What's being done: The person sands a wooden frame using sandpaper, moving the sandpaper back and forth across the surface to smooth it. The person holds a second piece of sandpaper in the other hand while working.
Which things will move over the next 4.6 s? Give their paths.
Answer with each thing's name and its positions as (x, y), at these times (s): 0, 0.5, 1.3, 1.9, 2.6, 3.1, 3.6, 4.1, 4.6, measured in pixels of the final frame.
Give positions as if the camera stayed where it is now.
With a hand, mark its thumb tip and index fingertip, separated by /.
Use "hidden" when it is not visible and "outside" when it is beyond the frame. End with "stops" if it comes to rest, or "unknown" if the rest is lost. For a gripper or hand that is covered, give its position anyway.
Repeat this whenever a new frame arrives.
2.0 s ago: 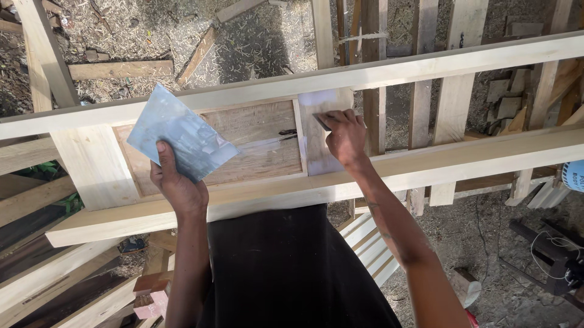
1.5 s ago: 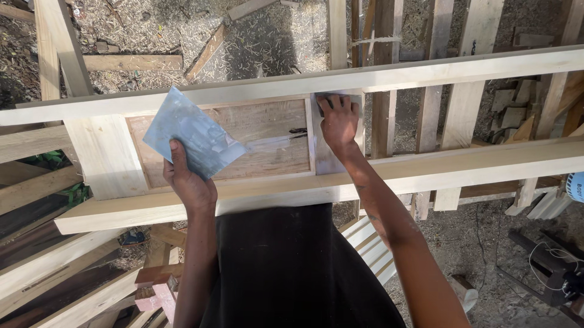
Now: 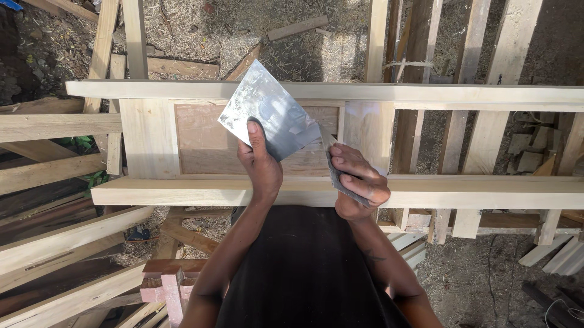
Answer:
large blue-grey metal scraper plate: (267, 111) (273, 108) (270, 105) (256, 102) (222, 131) (221, 131) (220, 127) (222, 128) (220, 121)
small grey metal scraper blade: (336, 166) (339, 163) (368, 142) (336, 163) (349, 119) (345, 124) (342, 128) (357, 115) (335, 110)
left hand: (251, 127)/(261, 114) (255, 125)/(268, 112) (256, 121)/(271, 127) (241, 113)/(253, 109) (205, 137)/(214, 131) (203, 135)/(212, 130) (202, 134)/(211, 127) (203, 133)/(212, 126) (201, 122)/(211, 117)
right hand: (338, 180)/(346, 178) (343, 179)/(342, 179) (365, 146)/(365, 141) (347, 164)/(327, 156) (347, 131)/(335, 115) (343, 139)/(329, 123) (353, 140)/(336, 124) (359, 129)/(353, 107) (332, 124)/(346, 100)

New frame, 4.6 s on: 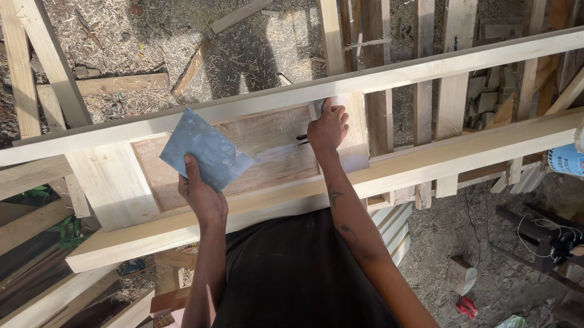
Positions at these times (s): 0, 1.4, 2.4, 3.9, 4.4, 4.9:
large blue-grey metal scraper plate: (205, 151) (204, 142) (249, 163) (227, 141) (223, 145) (218, 146)
small grey metal scraper blade: (320, 108) (353, 128) (334, 158) (360, 106) (343, 108) (339, 114)
left hand: (186, 158)/(195, 148) (180, 150)/(195, 139) (222, 185)/(245, 172) (206, 156)/(213, 142) (202, 157)/(208, 144) (196, 158)/(203, 142)
right hand: (320, 124)/(330, 97) (352, 139)/(356, 131) (338, 162)/(327, 153) (354, 128)/(346, 104) (345, 122)/(332, 107) (333, 126)/(326, 110)

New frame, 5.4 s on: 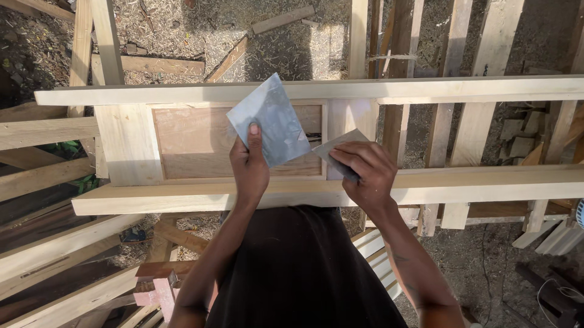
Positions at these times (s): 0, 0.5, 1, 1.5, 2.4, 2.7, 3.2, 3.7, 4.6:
large blue-grey metal scraper plate: (270, 122) (271, 128) (215, 144) (230, 137) (232, 140) (262, 130) (296, 116) (270, 74) (296, 96)
small grey metal scraper blade: (345, 153) (329, 171) (352, 113) (344, 126) (342, 126) (358, 154) (328, 149) (386, 144) (377, 159)
left hand: (254, 129)/(266, 135) (255, 132)/(270, 140) (194, 151)/(204, 142) (210, 141)/(222, 132) (212, 145)/(226, 139) (247, 133)/(260, 137) (289, 123)/(294, 133) (251, 88)/(265, 104) (277, 130)/(293, 127)
right hand: (347, 164)/(335, 153) (333, 179)/(320, 170) (349, 125)/(344, 109) (343, 143)/(337, 123) (346, 138)/(344, 126) (363, 150)/(348, 142) (329, 153)/(321, 147) (381, 149)/(391, 153) (370, 155)/(386, 171)

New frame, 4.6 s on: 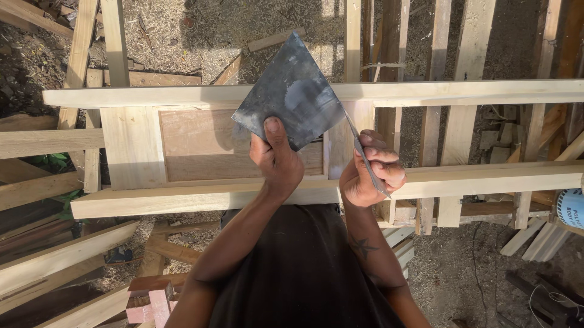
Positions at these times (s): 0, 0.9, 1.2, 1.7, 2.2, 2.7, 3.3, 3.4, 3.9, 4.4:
large blue-grey metal scraper plate: (289, 95) (296, 113) (274, 110) (290, 98) (239, 106) (263, 199) (267, 226) (267, 229) (263, 232) (260, 225)
small grey metal scraper blade: (365, 157) (354, 136) (355, 145) (360, 135) (389, 167) (363, 167) (367, 163) (366, 161) (357, 153) (358, 155)
left hand: (271, 126)/(286, 126) (277, 133)/(292, 147) (256, 125)/(271, 131) (278, 109)/(290, 122) (221, 121)/(234, 108) (252, 218)/(256, 202) (260, 245)/(265, 234) (260, 248)/(263, 237) (254, 253)/(257, 239) (253, 245)/(252, 231)
right hand: (359, 154)/(374, 168) (353, 135)/(352, 139) (355, 145)/(345, 135) (360, 144)/(346, 137) (396, 169)/(397, 158) (373, 159)/(356, 161) (366, 155)/(355, 164) (363, 152)/(351, 161) (371, 154)/(361, 162) (359, 152)/(350, 162)

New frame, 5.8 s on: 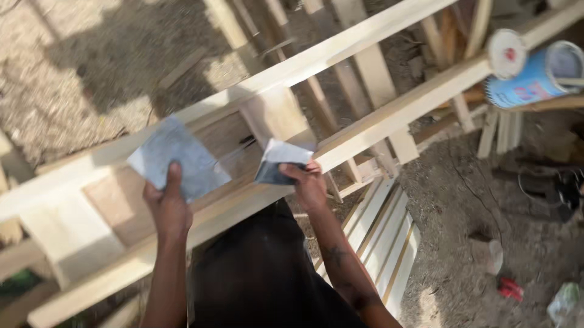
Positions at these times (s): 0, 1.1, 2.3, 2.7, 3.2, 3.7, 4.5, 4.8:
large blue-grey metal scraper plate: (177, 160) (1, 200) (61, 187) (112, 166) (97, 182) (89, 214) (70, 194) (74, 190)
small grey metal scraper blade: (284, 162) (246, 174) (205, 145) (176, 163) (163, 200) (190, 155) (187, 186) (174, 155)
left hand: (176, 166)/(167, 153) outside (50, 193)/(51, 188) (101, 174)/(114, 172) (84, 188)/(99, 184) (71, 219)/(80, 212) (52, 199)/(60, 190) (57, 195)/(68, 187)
right hand: (282, 168)/(285, 155) (246, 178)/(242, 167) (207, 165)/(189, 148) (180, 172)/(161, 167) (184, 197)/(158, 194) (193, 166)/(171, 150) (198, 192)/(180, 179) (184, 167)/(163, 151)

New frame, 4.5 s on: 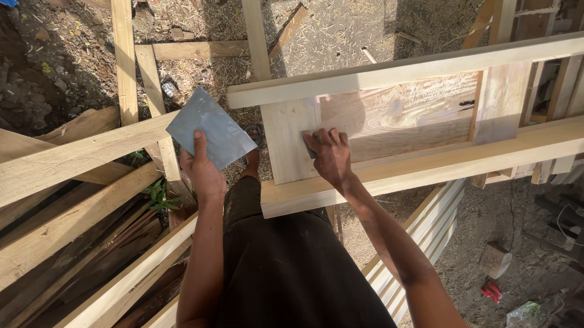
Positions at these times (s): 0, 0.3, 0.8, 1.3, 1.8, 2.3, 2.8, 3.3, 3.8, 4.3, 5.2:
large blue-grey metal scraper plate: (210, 130) (212, 127) (201, 128) (197, 122) (231, 109) (226, 134) (207, 110) (123, 93) (130, 134) (132, 116) (175, 94)
small grey metal scraper blade: (312, 144) (317, 109) (315, 140) (329, 112) (301, 166) (280, 176) (295, 159) (270, 139) (293, 93) (285, 125) (282, 127)
left hand: (197, 133)/(197, 124) (200, 130)/(203, 122) (188, 131)/(190, 121) (182, 125)/(182, 117) (213, 121)/(220, 109) (206, 154)/(225, 146) (192, 124)/(204, 132) (104, 108)/(114, 91) (109, 137)/(114, 125) (110, 121)/(119, 109) (152, 101)/(163, 90)
right hand: (322, 153)/(307, 135) (323, 124)/(308, 101) (325, 144)/(310, 139) (336, 108)/(330, 104) (300, 179)/(302, 174) (282, 186)/(282, 188) (288, 165)/(283, 157) (269, 151)/(265, 135) (284, 106)/(271, 87) (293, 135)/(287, 121) (282, 136)/(272, 121)

